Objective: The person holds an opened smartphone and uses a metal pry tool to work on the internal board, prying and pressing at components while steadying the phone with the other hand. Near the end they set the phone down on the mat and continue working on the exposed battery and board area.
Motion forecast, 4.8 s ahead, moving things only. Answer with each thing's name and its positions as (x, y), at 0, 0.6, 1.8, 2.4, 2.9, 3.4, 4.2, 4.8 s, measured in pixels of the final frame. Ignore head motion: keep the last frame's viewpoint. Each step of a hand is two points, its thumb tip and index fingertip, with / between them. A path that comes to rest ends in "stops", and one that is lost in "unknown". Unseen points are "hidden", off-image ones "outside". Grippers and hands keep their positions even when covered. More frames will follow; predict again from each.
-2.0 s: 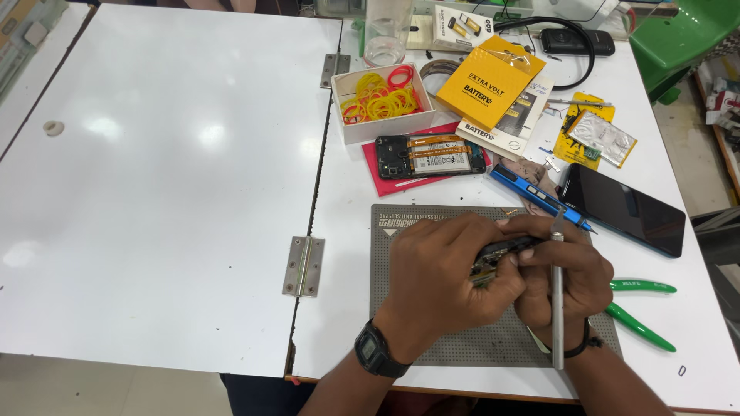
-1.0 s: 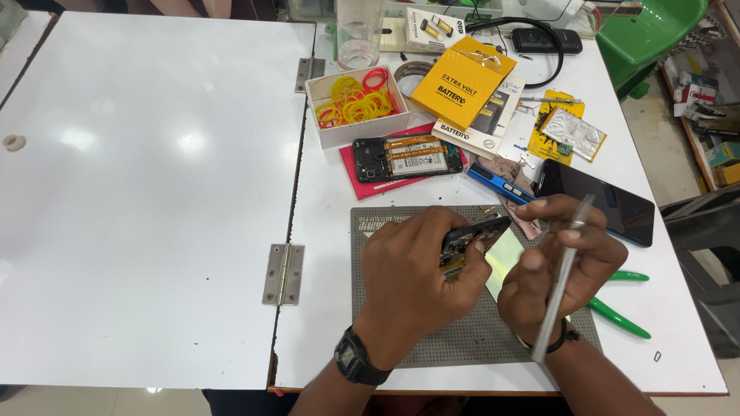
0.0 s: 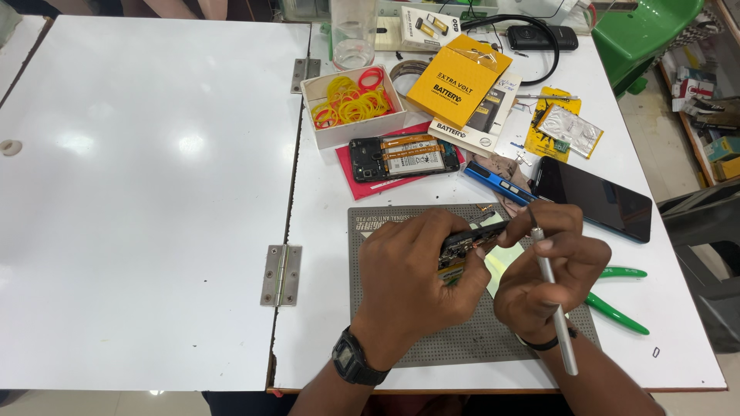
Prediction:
silver metal craft knife (pry tool): (553, 291) (555, 311) (538, 310) (548, 309) (564, 306) (544, 308) (538, 292) (550, 284)
right hand: (558, 302)/(547, 241) (526, 285)/(530, 265) (494, 265)/(510, 263) (494, 269)/(509, 268) (490, 267)/(507, 263) (493, 273)/(504, 265) (493, 259)/(507, 254) (495, 256)/(514, 253)

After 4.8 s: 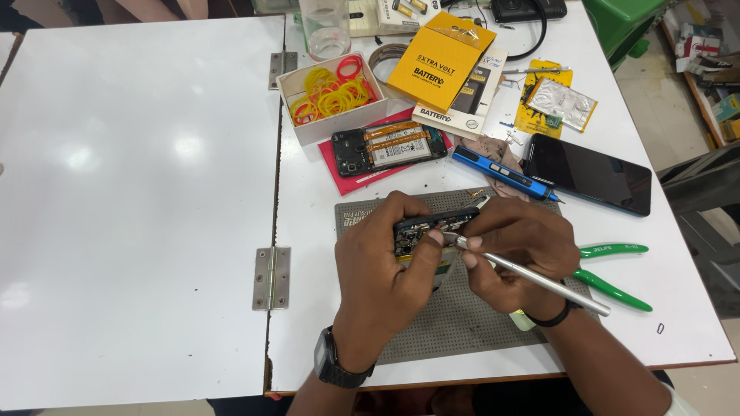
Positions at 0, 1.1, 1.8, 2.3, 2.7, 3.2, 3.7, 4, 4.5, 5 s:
opened smartphone with exposed circuit board: (423, 240) (439, 245) (440, 248) (436, 247) (436, 246) (438, 245) stops
silver metal craft knife (pry tool): (524, 273) (530, 286) (533, 285) (526, 280) (528, 281) (529, 279) (530, 277) (541, 283) stops
left hand: (433, 232)/(425, 220) (438, 233)/(435, 221) (440, 236)/(436, 224) (437, 236)/(430, 222) (436, 236)/(430, 224) (440, 235)/(434, 224) (445, 235)/(433, 223) (435, 240)/(431, 225) (449, 242)/(437, 221) (444, 234)/(433, 217)
right hand: (465, 246)/(484, 241) (479, 254)/(498, 252) (479, 254)/(501, 251) (474, 253)/(493, 248) (475, 257)/(494, 250) (477, 252)/(495, 248) (474, 253)/(495, 248) (484, 263)/(498, 258) (486, 260)/(500, 256) (480, 262)/(492, 255)

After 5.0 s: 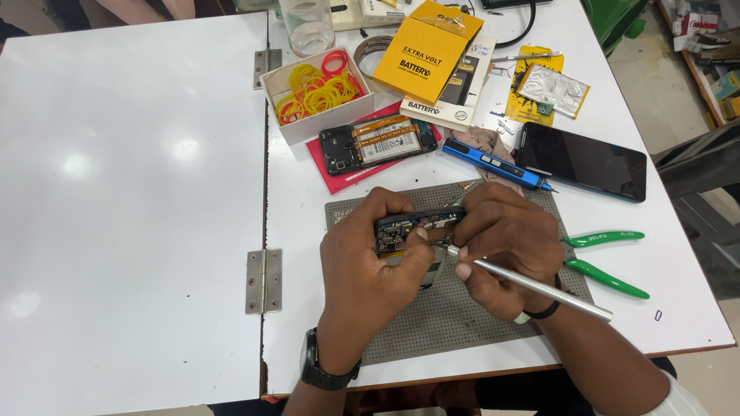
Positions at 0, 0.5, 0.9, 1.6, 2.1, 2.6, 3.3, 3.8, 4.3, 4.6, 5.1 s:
silver metal craft knife (pry tool): (520, 280) (514, 283) (504, 275) (518, 276) (520, 273) (509, 275) (514, 272) (524, 274) (504, 275) (507, 269) (509, 255)
left hand: (420, 234)/(408, 216) (415, 242)/(403, 223) (400, 234)/(404, 222) (413, 229)/(413, 224) (412, 232)/(411, 223) (408, 232)/(405, 218) (413, 230)/(407, 217) (421, 234)/(409, 220) stops
right hand: (457, 263)/(470, 254) (450, 265)/(464, 258) (448, 256)/(468, 243) (458, 251)/(477, 241) (463, 253)/(478, 243) (453, 246)/(471, 239) (456, 242)/(477, 236) (467, 252)/(483, 242) (456, 256)/(470, 235) (459, 247)/(478, 236) (460, 237)/(482, 229)

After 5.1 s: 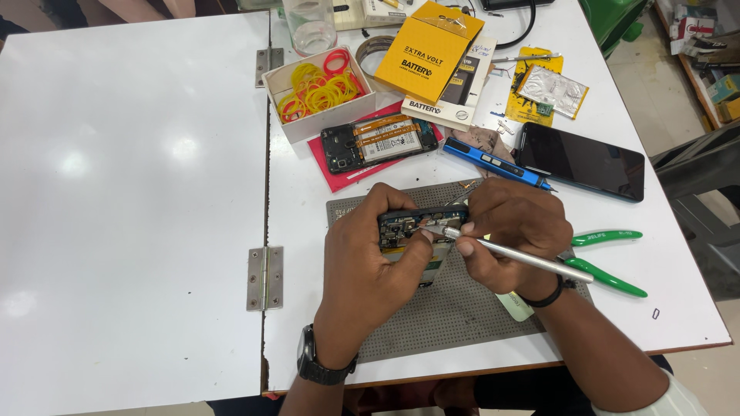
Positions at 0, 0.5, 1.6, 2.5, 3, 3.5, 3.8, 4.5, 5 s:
opened smartphone with exposed circuit board: (415, 239) (422, 240) (419, 242) (420, 242) (420, 244) (430, 242) stops
silver metal craft knife (pry tool): (508, 253) (515, 256) (512, 252) (506, 261) (512, 261) (565, 251) (564, 202) (516, 205) (512, 211)
left hand: (424, 233)/(411, 215) (428, 235)/(415, 217) (423, 230)/(412, 215) (419, 234)/(410, 216) (420, 229)/(408, 212) (440, 224)/(422, 206) (441, 227)/(424, 208) (444, 239)/(428, 214) (440, 236)/(425, 214)
right hand: (460, 236)/(482, 228) (467, 237)/(486, 232) (464, 233)/(478, 228) (455, 237)/(475, 237) (455, 239)/(473, 240) (511, 245)/(511, 240) (567, 172)/(535, 165) (494, 191)/(468, 179) (484, 196)/(464, 185)

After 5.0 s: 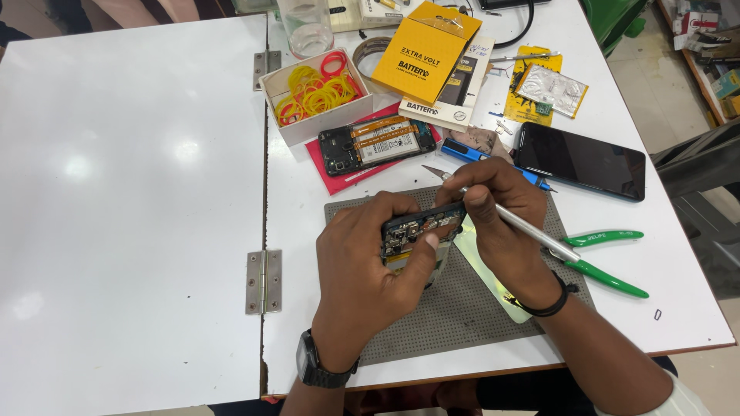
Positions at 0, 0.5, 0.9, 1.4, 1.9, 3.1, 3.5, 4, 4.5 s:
silver metal craft knife (pry tool): (501, 211) (489, 225) (486, 233) (491, 231) (490, 233) (488, 243) (489, 242) (490, 243) (508, 234)
left hand: (429, 238)/(414, 216) (414, 236)/(400, 234) (418, 242)/(400, 228) (421, 229)/(401, 234) (422, 231)/(409, 223) (416, 250)/(404, 227) (424, 250)/(407, 227) (424, 242)/(407, 225) (420, 235)/(403, 221)
right hand: (472, 198)/(453, 187) (456, 212)/(443, 202) (447, 225)/(441, 207) (452, 221)/(442, 206) (452, 224)/(442, 209) (437, 230)/(439, 212) (438, 232)/(440, 212) (451, 224)/(445, 203) (480, 211)/(463, 191)

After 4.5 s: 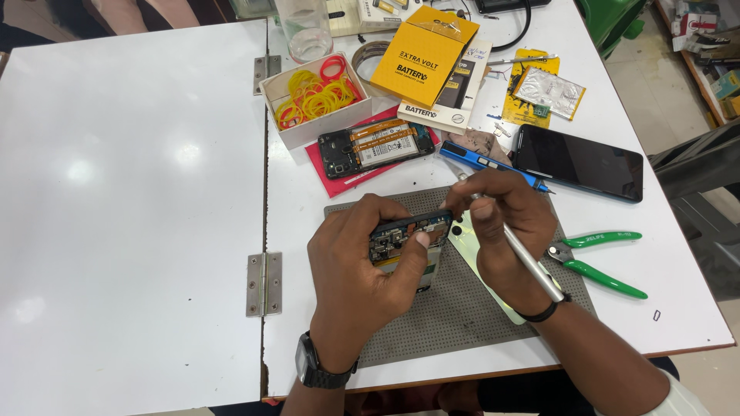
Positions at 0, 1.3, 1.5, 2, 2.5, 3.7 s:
silver metal craft knife (pry tool): (508, 233) (488, 238) (489, 238) (512, 271) (510, 255) (546, 226)
left hand: (420, 234)/(404, 219) (411, 243)/(404, 220) (409, 237)/(405, 220) (415, 234)/(407, 207) (422, 234)/(408, 209) (395, 205)/(379, 199)
right hand: (480, 210)/(463, 190) (442, 226)/(450, 204) (442, 226)/(450, 203) (481, 246)/(481, 225) (463, 237)/(460, 230) (508, 196)/(516, 186)

